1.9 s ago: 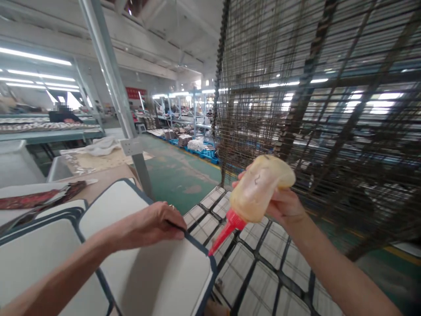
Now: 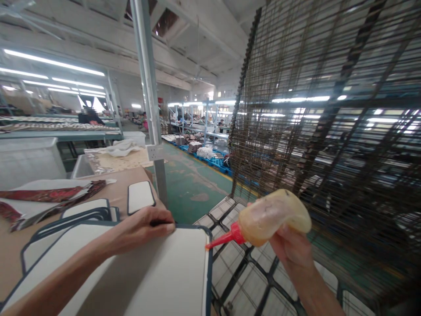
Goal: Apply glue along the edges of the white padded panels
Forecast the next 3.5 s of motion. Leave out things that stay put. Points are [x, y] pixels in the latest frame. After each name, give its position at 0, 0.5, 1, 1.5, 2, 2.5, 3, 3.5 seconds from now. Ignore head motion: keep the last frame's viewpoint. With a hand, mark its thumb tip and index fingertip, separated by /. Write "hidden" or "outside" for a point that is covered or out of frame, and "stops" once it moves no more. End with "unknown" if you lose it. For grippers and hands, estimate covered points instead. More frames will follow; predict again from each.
glue squeeze bottle with red nozzle: [270, 218] [268, 227] [267, 234] [269, 237] [269, 234] [248, 208] [232, 213] [227, 222]
white padded panel with dark border: [135, 279] [132, 287] [123, 295] [126, 291] [147, 266] [161, 259] [148, 267] [143, 277]
left hand: [177, 229]/[164, 238] [176, 227]/[167, 238] [174, 226]/[166, 236] [170, 222]/[162, 232] [162, 218]/[157, 223] [156, 223]/[156, 229] [147, 227]/[145, 233] [150, 221]/[152, 219]
right hand: [281, 222]/[272, 193] [278, 231]/[267, 201] [277, 239]/[265, 205] [279, 241]/[268, 209] [276, 237]/[277, 221] [252, 209]/[257, 200] [239, 212]/[241, 205] [234, 220]/[236, 211]

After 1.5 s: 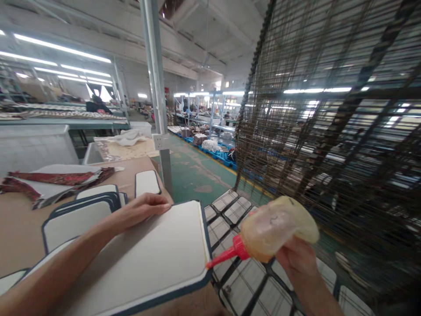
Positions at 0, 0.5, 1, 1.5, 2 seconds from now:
glue squeeze bottle with red nozzle: [274, 228] [274, 226] [253, 200] [237, 204] [232, 212]
white padded panel with dark border: [135, 268] [153, 247] [167, 242] [155, 248] [149, 257]
left hand: [175, 209]/[167, 218] [168, 205]/[163, 209] [162, 209]/[161, 215] [153, 212]/[151, 218] [156, 207]/[158, 206]
right hand: [285, 233]/[275, 202] [281, 229]/[283, 214] [258, 201]/[263, 193] [244, 203]/[246, 196] [239, 211]/[241, 202]

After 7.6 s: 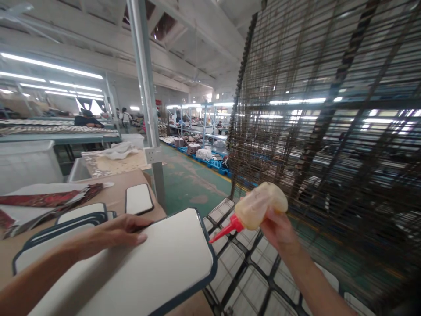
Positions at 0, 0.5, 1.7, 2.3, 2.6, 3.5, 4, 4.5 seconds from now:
glue squeeze bottle with red nozzle: [258, 206] [261, 211] [275, 226] [269, 225] [259, 227] [240, 234] [235, 239] [234, 247]
white padded panel with dark border: [135, 272] [133, 287] [133, 279] [149, 269] [151, 270] [144, 276] [140, 280] [150, 267]
left hand: [151, 238]/[167, 227] [150, 245]/[169, 234] [145, 240]/[160, 231] [149, 242]/[167, 228] [151, 243]/[167, 231] [153, 232]/[164, 228] [155, 222]/[162, 222] [159, 213]/[163, 215]
right hand: [268, 206]/[258, 189] [272, 214]/[256, 189] [285, 230]/[276, 202] [276, 228]/[284, 210] [267, 229]/[271, 214] [247, 235]/[250, 219] [242, 240]/[247, 219] [240, 249]/[243, 226]

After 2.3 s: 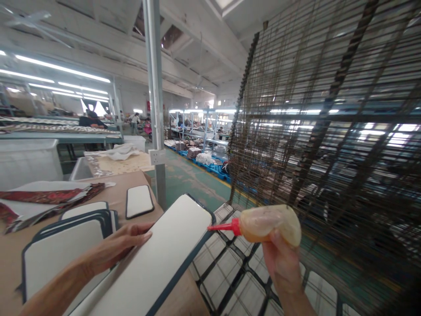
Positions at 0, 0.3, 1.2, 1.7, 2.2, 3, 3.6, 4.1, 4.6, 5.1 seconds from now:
glue squeeze bottle with red nozzle: [266, 224] [258, 225] [241, 231] [236, 235] [234, 243] [256, 207] [233, 233] [233, 227] [227, 209] [206, 269]
white padded panel with dark border: [155, 262] [156, 263] [149, 269] [145, 273] [154, 262] [162, 249] [162, 246] [162, 248] [171, 260] [162, 257]
left hand: [156, 236]/[171, 225] [157, 237]/[171, 228] [159, 227]/[168, 226] [161, 219]/[166, 220] [164, 211]/[167, 213] [164, 220]/[166, 220] [162, 223]/[166, 220] [161, 225]/[166, 222] [167, 232]/[173, 215] [161, 231]/[167, 213]
right hand: [273, 226]/[280, 210] [265, 226]/[269, 214] [247, 231]/[249, 218] [242, 236]/[247, 218] [240, 244]/[243, 225] [262, 208]/[267, 197] [245, 232]/[247, 218] [243, 223]/[245, 212] [233, 210]/[237, 202] [208, 276]/[213, 244]

